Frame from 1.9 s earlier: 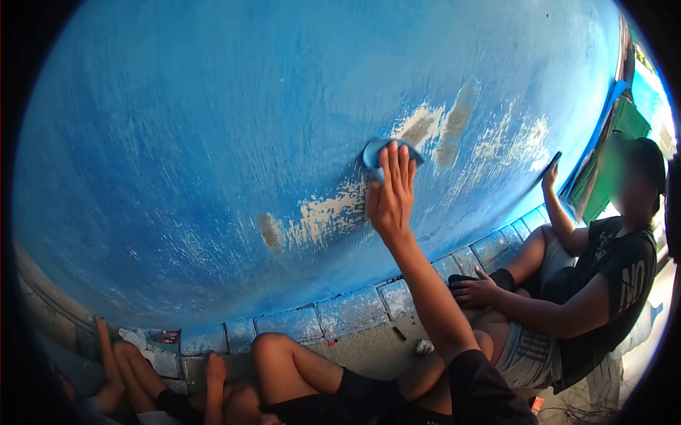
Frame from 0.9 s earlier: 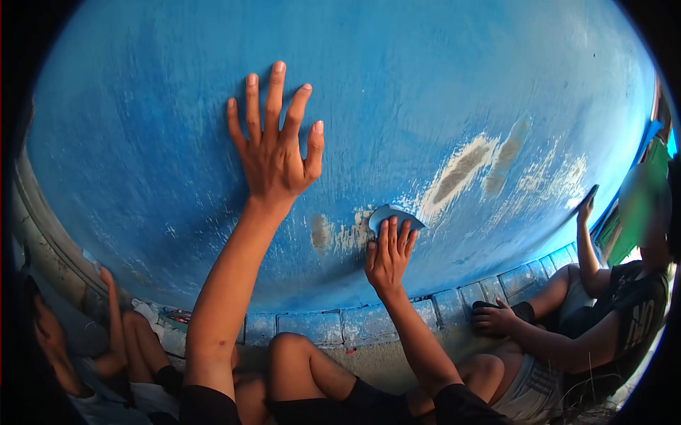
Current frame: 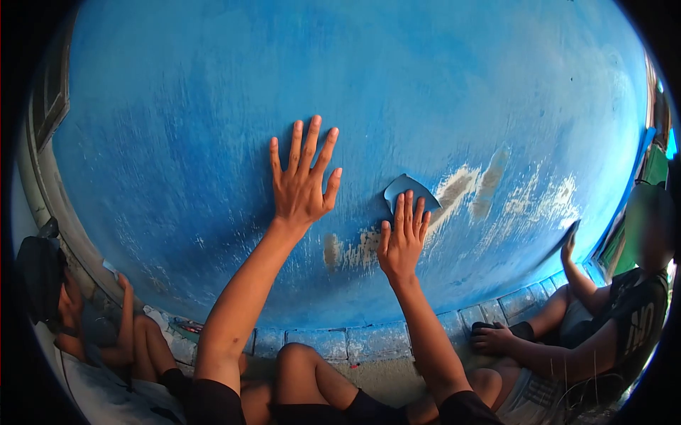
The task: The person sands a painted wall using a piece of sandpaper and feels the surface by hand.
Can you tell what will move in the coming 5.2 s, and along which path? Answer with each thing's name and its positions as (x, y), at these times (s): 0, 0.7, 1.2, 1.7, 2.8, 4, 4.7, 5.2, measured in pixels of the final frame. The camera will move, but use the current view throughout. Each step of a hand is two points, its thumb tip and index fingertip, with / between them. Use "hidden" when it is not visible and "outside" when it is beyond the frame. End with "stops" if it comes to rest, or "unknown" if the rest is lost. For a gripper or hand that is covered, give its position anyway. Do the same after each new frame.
blue piece of sandpaper: hidden (409, 200) (409, 199) (410, 199) (409, 213) (410, 217) (414, 221) (405, 230)
left hand: (336, 167)/(334, 131) outside outside (227, 113)/(302, 73) outside/(271, 397) (351, 305)/(324, 308) unknown

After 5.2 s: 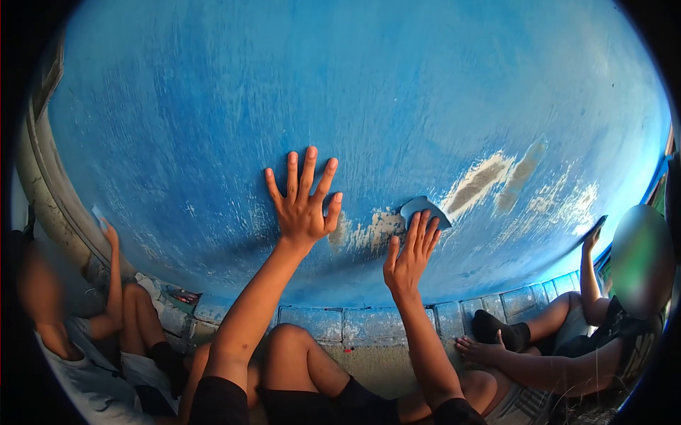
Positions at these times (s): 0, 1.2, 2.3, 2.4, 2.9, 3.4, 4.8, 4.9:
blue piece of sandpaper: (424, 215) (436, 187) (448, 174) (429, 202) (427, 189) (425, 190) (417, 180) (414, 186)
right hand: (397, 236)/(418, 213) (411, 212)/(430, 186) (417, 204)/(438, 178) (405, 226)/(425, 202) (399, 215)/(419, 189) (399, 215)/(419, 189) (384, 213)/(408, 185) (384, 212)/(408, 185)

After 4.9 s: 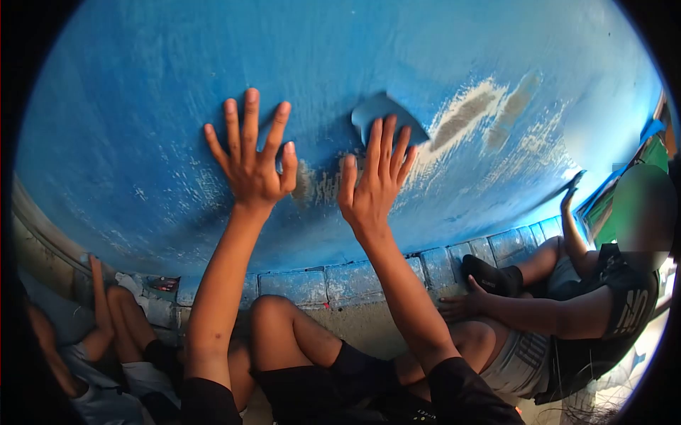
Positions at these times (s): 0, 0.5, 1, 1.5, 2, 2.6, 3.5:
blue piece of sandpaper: (387, 120) (380, 119) (402, 101) (400, 110) (402, 95) hidden hidden
right hand: (352, 155)/(379, 120) (350, 157)/(370, 122) (365, 141)/(390, 104) (363, 148)/(387, 113) (369, 129)/(395, 91) unknown

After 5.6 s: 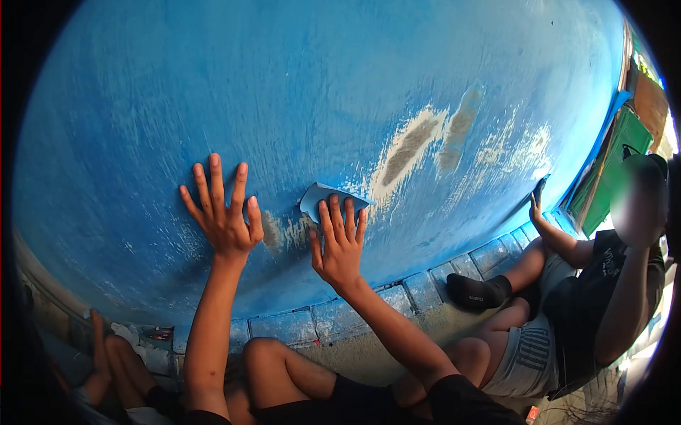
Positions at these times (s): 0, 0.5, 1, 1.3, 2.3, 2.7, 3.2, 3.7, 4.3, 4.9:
blue piece of sandpaper: hidden hidden (331, 223) (335, 199) (328, 204) (322, 238) (316, 237) (320, 209) (323, 222) (324, 228)

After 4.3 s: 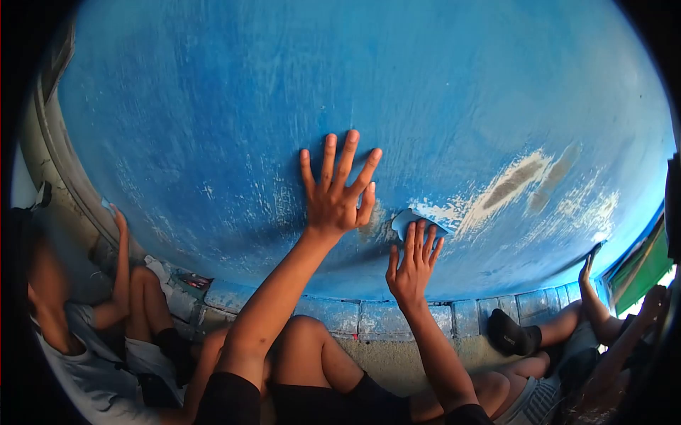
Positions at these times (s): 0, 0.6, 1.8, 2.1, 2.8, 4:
blue piece of sandpaper: (418, 225) (416, 231) (451, 202) (420, 254) (431, 250) (410, 313)
right hand: (396, 247)/(412, 223) (395, 253)/(410, 230) (422, 228)/(445, 204) (401, 268)/(417, 247) (414, 275)/(420, 262) (400, 344)/(404, 320)

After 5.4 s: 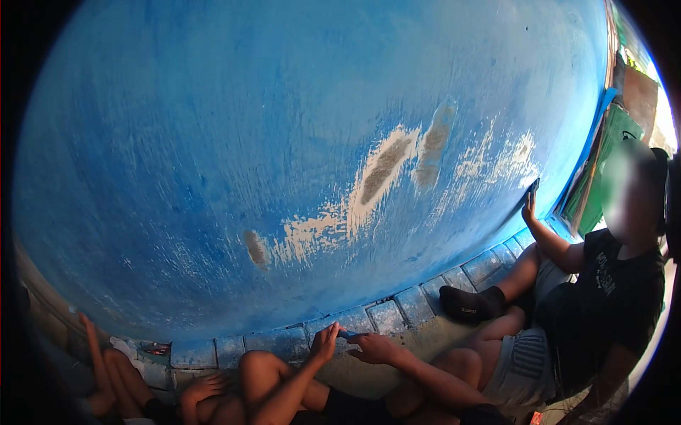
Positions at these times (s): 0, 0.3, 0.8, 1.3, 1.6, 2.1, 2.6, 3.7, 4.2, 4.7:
blue piece of sandpaper: (347, 336) (347, 335) (350, 329) (350, 330) (350, 329) (339, 320) (332, 325) (286, 246) (281, 254) (280, 260)
left hand: (335, 324)/(342, 329) (335, 325)/(339, 328) (331, 323)/(332, 322) (330, 324)/(331, 324) (330, 324)/(330, 324) (317, 319)/(320, 320) (303, 312)/(327, 312) (324, 266)/(294, 237) (316, 268)/(286, 241) (313, 273)/(285, 245)
right hand: (349, 352)/(350, 343) (349, 347)/(348, 337) (412, 277)/(400, 308) (411, 275)/(389, 281) (393, 285)/(381, 289) (359, 319)/(359, 321) (354, 324)/(354, 326) (370, 311)/(369, 318) (368, 313)/(372, 319) (368, 315)/(377, 321)

